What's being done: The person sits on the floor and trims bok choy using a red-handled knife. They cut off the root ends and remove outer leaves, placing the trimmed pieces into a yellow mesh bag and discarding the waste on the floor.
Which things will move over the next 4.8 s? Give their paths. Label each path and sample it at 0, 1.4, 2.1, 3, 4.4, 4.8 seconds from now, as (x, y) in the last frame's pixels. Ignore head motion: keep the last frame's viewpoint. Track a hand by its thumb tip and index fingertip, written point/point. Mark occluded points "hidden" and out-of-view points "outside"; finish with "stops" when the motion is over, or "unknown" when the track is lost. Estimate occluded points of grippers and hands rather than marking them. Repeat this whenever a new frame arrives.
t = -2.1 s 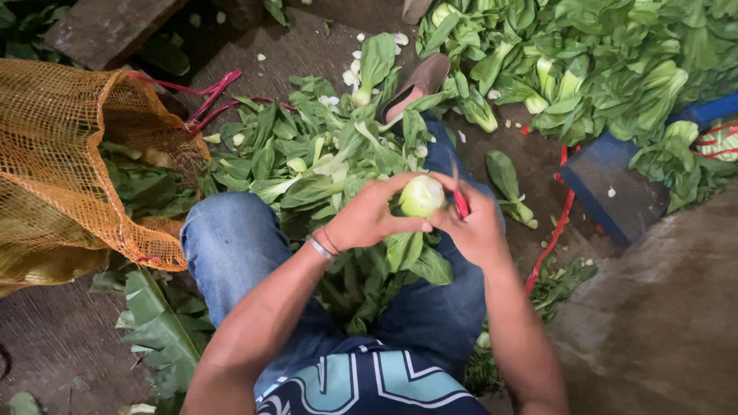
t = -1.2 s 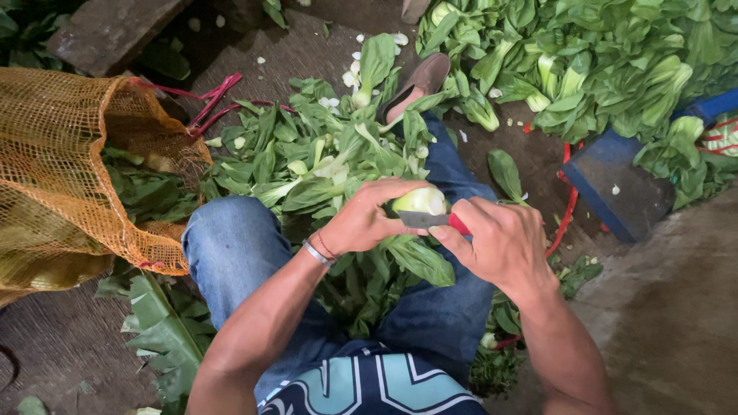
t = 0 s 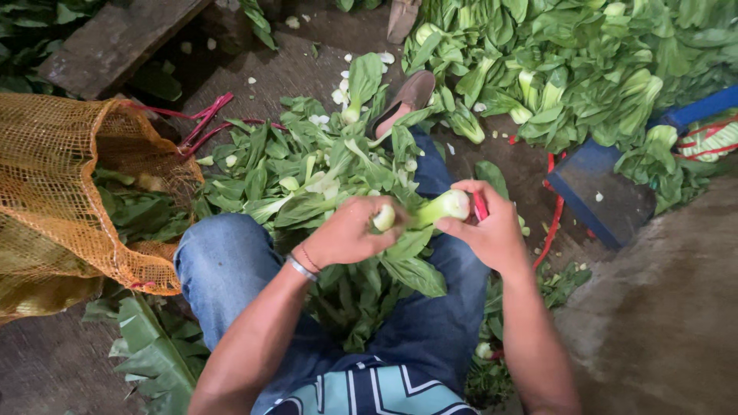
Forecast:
red-handled knife: (479, 204) (477, 128) (463, 150) (445, 135) (475, 165) (478, 168)
bunch of bok choy: hidden hidden (156, 203) hidden (166, 180) (151, 185)
left hand: (398, 234)/(404, 220) (160, 184)/(139, 165) (165, 190)/(157, 184) (132, 118)/(107, 74) (124, 140)/(94, 132) (137, 163)/(115, 128)
right hand: (440, 222)/(452, 191) (458, 130)/(450, 124) (444, 146)/(442, 142) (419, 141)/(405, 128) (454, 175)/(454, 168) (454, 174)/(453, 168)

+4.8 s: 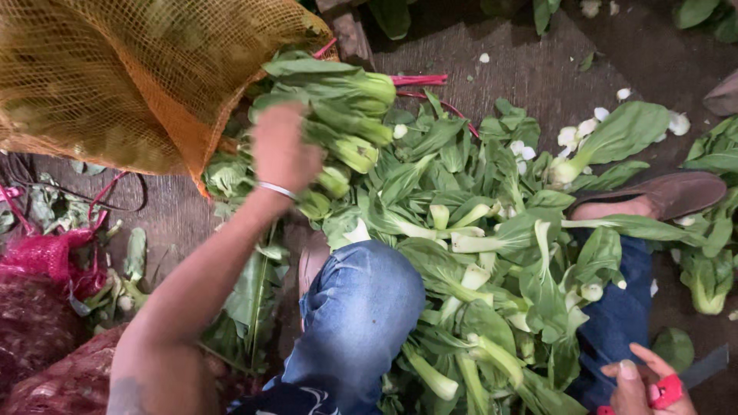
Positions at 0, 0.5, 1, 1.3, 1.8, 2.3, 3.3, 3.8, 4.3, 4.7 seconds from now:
red-handled knife: (673, 387) (664, 393) outside outside outside outside outside outside outside outside
bunch of bok choy: (314, 133) (293, 135) stops
slender bok choy head: hidden hidden (513, 275) outside outside outside outside outside outside outside
left hand: (306, 139)/(307, 98) (383, 141)/(381, 118) (516, 331)/(568, 241) outside outside outside outside outside outside (416, 312)/(429, 222)
right hand: (630, 360)/(635, 347) (626, 379)/(629, 358) (632, 400)/(639, 378) outside outside outside outside outside outside outside

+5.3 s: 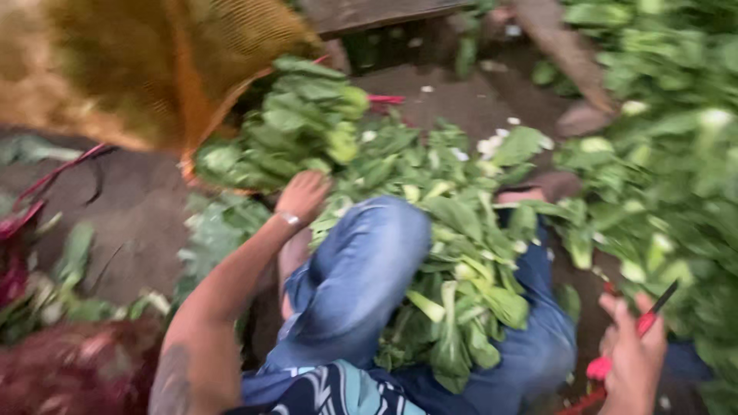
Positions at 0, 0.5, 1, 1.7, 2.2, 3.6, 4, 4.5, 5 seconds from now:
red-handled knife: (648, 319) (582, 312) (561, 313) (551, 339) (535, 314) (544, 310) (540, 300) (550, 319) (531, 304)
pale leafy bok choy head: hidden (336, 120) (411, 106) (527, 286) (518, 281) (515, 279) (514, 274) (499, 300) (497, 284)
left hand: (335, 200)/(340, 172) (351, 129)/(355, 115) (406, 131)/(420, 77) (508, 310)/(529, 251) (502, 307)/(525, 245) (511, 311)/(517, 255) (510, 304)/(517, 251) (490, 335)/(508, 278) (498, 314)/(513, 246)
right hand: (622, 306)/(641, 295) (571, 297)/(578, 287) (550, 311)/(552, 297) (542, 342)/(559, 342) (526, 317)/(546, 321) (538, 319)/(559, 320) (535, 308)/(552, 310) (551, 329)/(550, 326) (502, 302)/(519, 276)

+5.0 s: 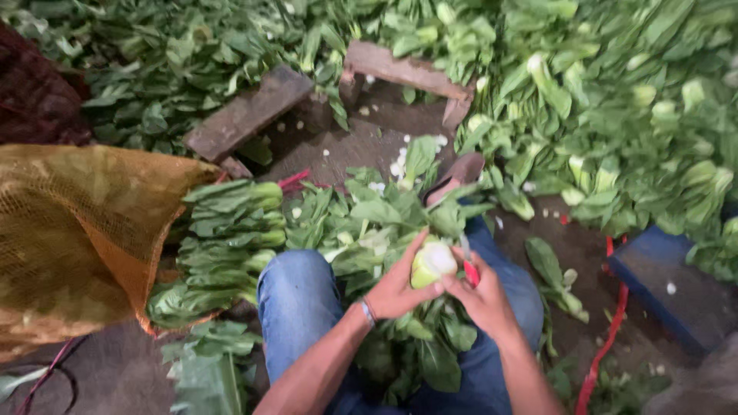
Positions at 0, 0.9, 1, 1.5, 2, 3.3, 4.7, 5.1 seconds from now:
red-handled knife: (469, 266) (508, 273) (513, 274) (519, 267) (529, 274) (588, 252) (521, 276) (548, 266)
pale leafy bok choy head: (434, 266) (462, 281) (462, 293) (472, 304) (532, 363) (533, 325) (477, 276) (441, 297)
bok choy outer leaves: hidden hidden (417, 307) (412, 298) (415, 295) (408, 235) hidden hidden
left hand: (442, 289)/(427, 230) (443, 303)/(457, 237) (442, 301)/(463, 243) (453, 276)/(477, 253) (445, 270)/(468, 255) (426, 260)/(436, 232) (473, 326)/(450, 235) (454, 273)/(461, 257)
right hand: (446, 278)/(450, 251) (471, 293)/(483, 251) (482, 296)/(484, 256) (507, 291)/(487, 265) (533, 286)/(489, 299) (591, 271)/(540, 250) (464, 268)/(503, 253) (514, 269)/(506, 255)

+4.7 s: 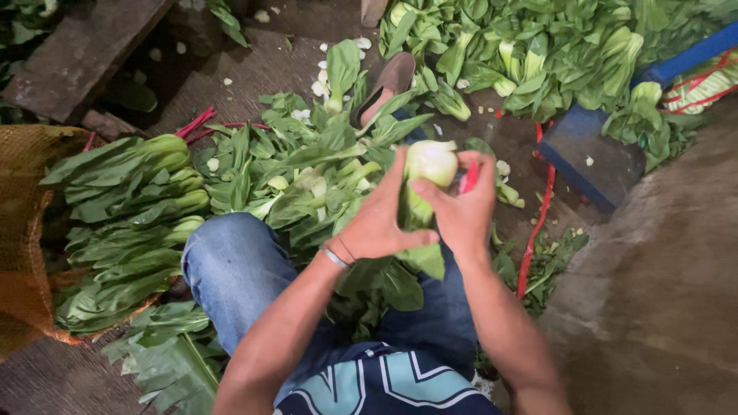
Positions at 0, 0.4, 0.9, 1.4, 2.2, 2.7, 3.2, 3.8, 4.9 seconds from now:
red-handled knife: (470, 176) (498, 161) (424, 198) (430, 207) (478, 177) (463, 162) (455, 195) (568, 124) (433, 228)
pale leafy bok choy head: (427, 187) (394, 216) (393, 213) (404, 209) (394, 220) (424, 216) (421, 225) outside hidden
left hand: (429, 237)/(392, 148) (403, 189)/(407, 169) (409, 215)/(412, 167) (415, 236)/(423, 188) (390, 164)/(400, 151) (415, 211)/(403, 157) (418, 254)/(417, 179) (296, 180)/(272, 151) (236, 207)/(218, 191)
right hand: (413, 181)/(450, 156) (464, 172)/(453, 158) (425, 218)/(450, 188) (434, 225)/(457, 194) (480, 168)/(464, 166) (436, 181)/(431, 161) (437, 209)/(436, 188) (665, 67)/(614, 72) (417, 215)/(419, 211)

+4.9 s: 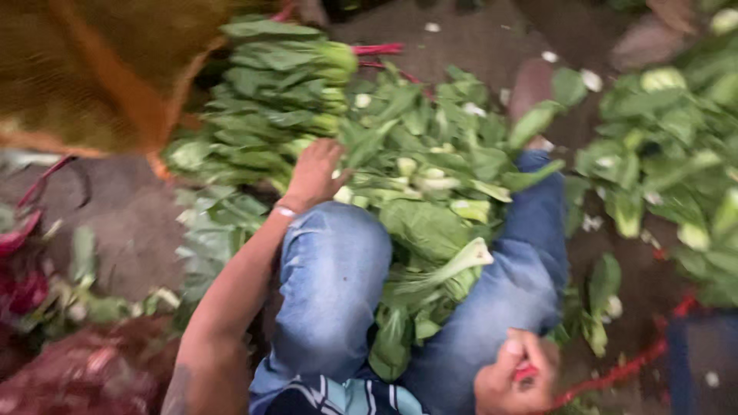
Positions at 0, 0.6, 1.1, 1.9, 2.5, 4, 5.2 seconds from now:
red-handled knife: (525, 373) hidden hidden hidden (631, 379) (598, 294) (602, 381)
large bok choy head: (306, 55) (306, 55) (305, 64) outside (539, 261) (491, 250) (502, 162)
bok choy outer leaf: hidden hidden hidden hidden hidden (527, 414) (543, 388)
left hand: (350, 173)/(346, 147) (359, 60)/(379, 24) (351, 42)/(340, 35) (289, 33)/outside (525, 342)/(585, 230) (520, 218)/(536, 180) (509, 262)/(547, 262)
right hand: (519, 346)/(522, 341) (525, 53)/(534, 50) (531, 46)/(542, 42) (577, 308)/(590, 309) (576, 359)/(608, 313) (563, 284)/(554, 236) (511, 365)/(558, 329)

